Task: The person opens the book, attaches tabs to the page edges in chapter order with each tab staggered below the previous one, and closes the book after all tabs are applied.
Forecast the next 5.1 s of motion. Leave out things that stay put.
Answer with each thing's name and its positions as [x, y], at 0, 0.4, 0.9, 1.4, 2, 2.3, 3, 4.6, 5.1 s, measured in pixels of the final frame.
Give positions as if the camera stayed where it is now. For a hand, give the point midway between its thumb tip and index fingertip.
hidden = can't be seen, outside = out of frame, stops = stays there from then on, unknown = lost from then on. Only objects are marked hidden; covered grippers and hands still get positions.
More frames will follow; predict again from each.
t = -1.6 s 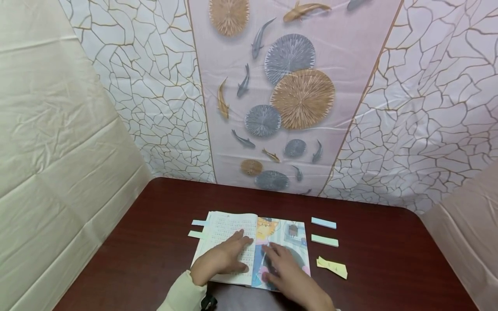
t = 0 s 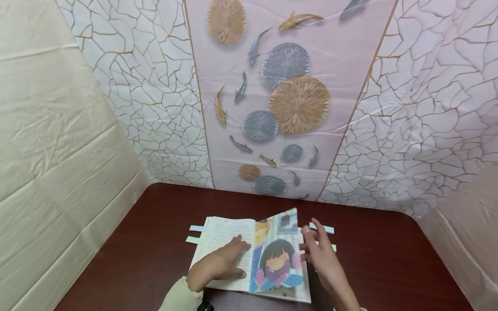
left hand: [253, 259] [253, 260] [235, 222] [220, 238] [213, 234] [231, 236] [251, 255] [251, 256] [258, 261]

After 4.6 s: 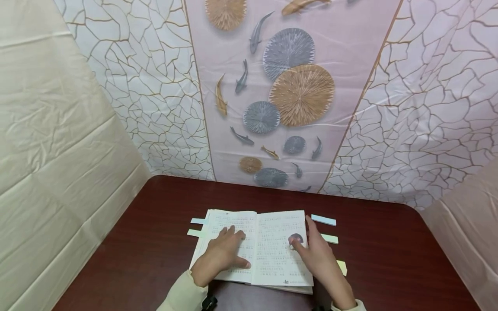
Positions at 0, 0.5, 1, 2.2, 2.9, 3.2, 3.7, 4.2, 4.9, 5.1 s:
yellow sticky tab: [342, 266] [342, 266] [342, 266] [342, 266] [342, 266] [342, 266] [333, 263] [325, 260] stops
left hand: [252, 249] [260, 254] [260, 242] [218, 225] [251, 247] stops

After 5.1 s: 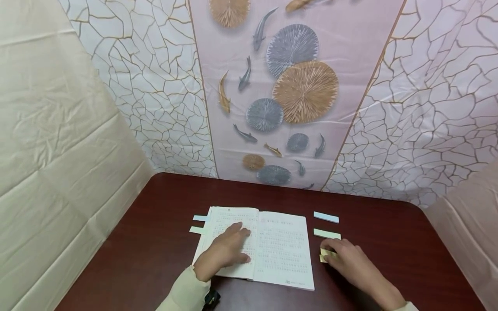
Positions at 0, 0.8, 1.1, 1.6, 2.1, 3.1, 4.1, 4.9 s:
yellow sticky tab: [327, 257] [317, 257] [316, 258] [317, 261] [315, 262] [321, 261] [322, 265] [322, 265]
left hand: [254, 244] [263, 254] [264, 257] [264, 257] [265, 257] [266, 257] [285, 261] [255, 264]
right hand: [325, 253] [314, 256] [313, 258] [313, 262] [313, 265] [317, 267] [315, 273] [306, 287]

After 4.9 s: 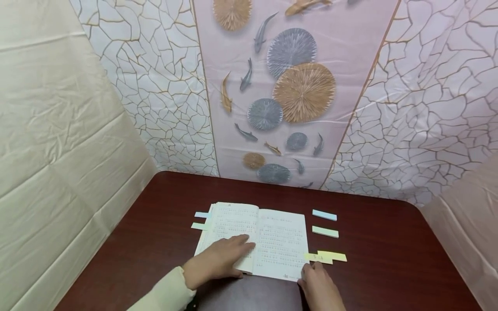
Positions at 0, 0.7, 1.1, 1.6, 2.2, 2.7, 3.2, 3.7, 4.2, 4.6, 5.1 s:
illustrated children's book: [254, 241] [256, 240] [256, 239] [266, 239] [282, 242] [281, 244] [282, 243] [272, 241] [268, 230] [267, 225] [265, 227]
left hand: [255, 259] [227, 246] [218, 240] [253, 243] [292, 257] [293, 269] [283, 257] [273, 257] [269, 245] [268, 238] [266, 241]
right hand: [304, 281] [304, 284] [305, 285] [305, 283] [313, 270] [308, 269] [308, 272] [283, 271] [280, 255] stops

